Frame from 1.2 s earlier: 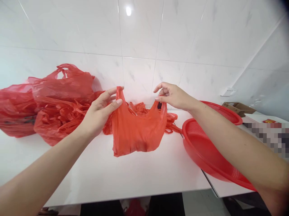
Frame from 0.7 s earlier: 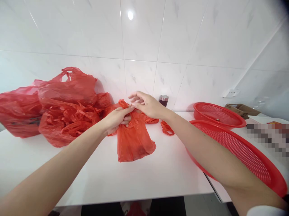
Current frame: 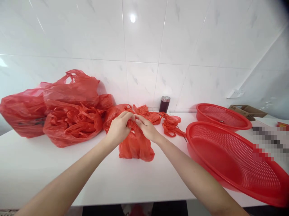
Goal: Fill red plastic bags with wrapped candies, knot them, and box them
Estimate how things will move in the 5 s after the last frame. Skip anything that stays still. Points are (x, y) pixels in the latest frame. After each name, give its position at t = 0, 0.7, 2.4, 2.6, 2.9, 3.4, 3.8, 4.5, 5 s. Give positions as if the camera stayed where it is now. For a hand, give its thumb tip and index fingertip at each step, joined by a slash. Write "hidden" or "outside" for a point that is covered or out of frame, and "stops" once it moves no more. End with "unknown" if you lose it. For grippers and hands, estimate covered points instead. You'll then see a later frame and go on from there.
red plastic bag of candies: (135, 143) (141, 141) (146, 144) (146, 144) (127, 146) (69, 151) stops
thin red plastic bag: (172, 125) (172, 125) (172, 125) (172, 125) (172, 125) (166, 123) (166, 138) (146, 146) (161, 135)
red plastic colander basket: (223, 117) (223, 117) (223, 117) (223, 117) (223, 117) (223, 117) (223, 117) (223, 117) (194, 117)
right hand: (136, 119)/(131, 119) (152, 131)/(152, 134) (154, 137)/(157, 136) (153, 137)/(158, 136) (160, 132)/(161, 133) (168, 128)/(166, 126) (177, 131)/(178, 130) (169, 146)/(162, 143) (187, 127)/(187, 120)

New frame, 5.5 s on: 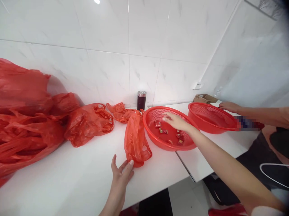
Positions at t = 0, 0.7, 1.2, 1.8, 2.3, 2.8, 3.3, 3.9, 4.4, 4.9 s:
thin red plastic bag: (136, 139) (128, 149) (129, 157) (143, 176) (137, 194) (129, 174) (128, 178) (133, 177) (131, 181) (121, 181)
left hand: (131, 158)/(116, 155) (117, 154)/(114, 144) (121, 147)/(115, 133) (117, 153)/(117, 148) (112, 168)/(115, 167) (108, 158)/(110, 159) (100, 177)/(97, 163) (101, 175)/(99, 164) (97, 180)/(95, 179) (90, 175)/(89, 175)
right hand: (163, 119)/(161, 116) (170, 144)/(166, 131) (173, 149)/(169, 142) (164, 148)/(166, 142) (166, 132)/(165, 129) (134, 170)/(127, 169) (178, 148)/(175, 136) (156, 145)/(150, 133) (157, 128)/(155, 127) (141, 173)/(135, 166)

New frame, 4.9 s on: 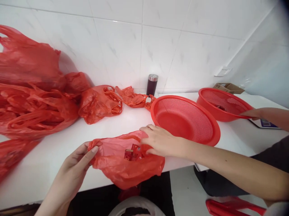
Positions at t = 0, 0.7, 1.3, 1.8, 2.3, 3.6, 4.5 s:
thin red plastic bag: (127, 159) (107, 141) hidden hidden (98, 130) (110, 128) (102, 147)
left hand: (99, 149)/(98, 149) (47, 131)/(56, 136) unknown
right hand: (147, 154)/(141, 147) (151, 122)/(141, 122) (163, 130)/(161, 118) (170, 135)/(164, 124) (148, 102)/(150, 100) (153, 79)/(156, 76) (115, 123)/(115, 125)

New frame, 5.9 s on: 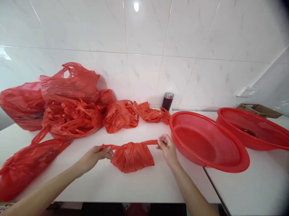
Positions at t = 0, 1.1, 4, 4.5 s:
thin red plastic bag: (132, 157) (136, 152) hidden hidden
red bag stuffed with plastic bags: (74, 119) (74, 119) (66, 118) (68, 119)
small round filled red bag: (105, 97) (105, 97) (95, 98) (101, 107)
left hand: (113, 144)/(114, 154) (126, 138)/(124, 139) (72, 129)/(75, 128) (64, 135)/(72, 132)
right hand: (158, 138)/(160, 139) (148, 146)/(148, 148) (108, 109)/(108, 101) (108, 110)/(104, 104)

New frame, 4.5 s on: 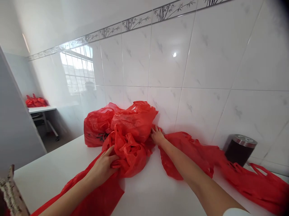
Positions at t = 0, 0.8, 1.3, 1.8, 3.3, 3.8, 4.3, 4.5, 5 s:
red bag stuffed with plastic bags: (126, 151) (140, 138) (146, 143) (129, 144) (130, 138) (127, 141) (125, 136) (123, 138) (133, 136)
small round filled red bag: (153, 139) (178, 133) (190, 131) (182, 132) (194, 128) (174, 136) (176, 135) stops
filled red bag with loop handles: (136, 120) (159, 116) (161, 116) (157, 130) (157, 127) (154, 128) stops
left hand: (115, 167)/(122, 165) (139, 135)/(142, 134) (147, 131)/(147, 131) (135, 126)/(135, 128) (176, 123)/(175, 122) (132, 114)/(127, 113) (138, 132)/(140, 130) (142, 131)/(141, 126) (183, 166)/(179, 152)
right hand: (152, 140)/(148, 133) (183, 123)/(181, 123) (199, 123)/(198, 123) (190, 125)/(189, 125) (208, 125)/(205, 125) (187, 143)/(187, 138) (221, 200)/(216, 181) outside/(246, 208) outside

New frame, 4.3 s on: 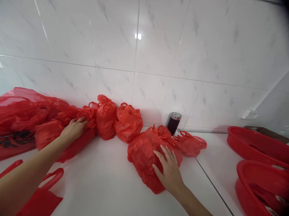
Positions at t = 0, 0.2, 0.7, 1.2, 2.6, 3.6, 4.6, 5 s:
red bag stuffed with plastic bags: (65, 135) (60, 138) (82, 133) stops
crumpled empty red plastic bag: (190, 144) (190, 144) (190, 144) (190, 144) (189, 146) (195, 169) (181, 183) (193, 206)
left hand: (85, 127)/(90, 123) (89, 125)/(88, 118) (126, 150)/(126, 138) (170, 181)/(174, 160) (156, 173)/(159, 163) (186, 175)/(177, 148) (151, 186)/(151, 177) outside/(164, 190)
right hand: (156, 164)/(155, 151) (171, 171)/(169, 162) outside/(204, 212) outside (188, 144)/(190, 142) (205, 155)/(206, 152) (224, 169)/(219, 166) (214, 164)/(212, 160)

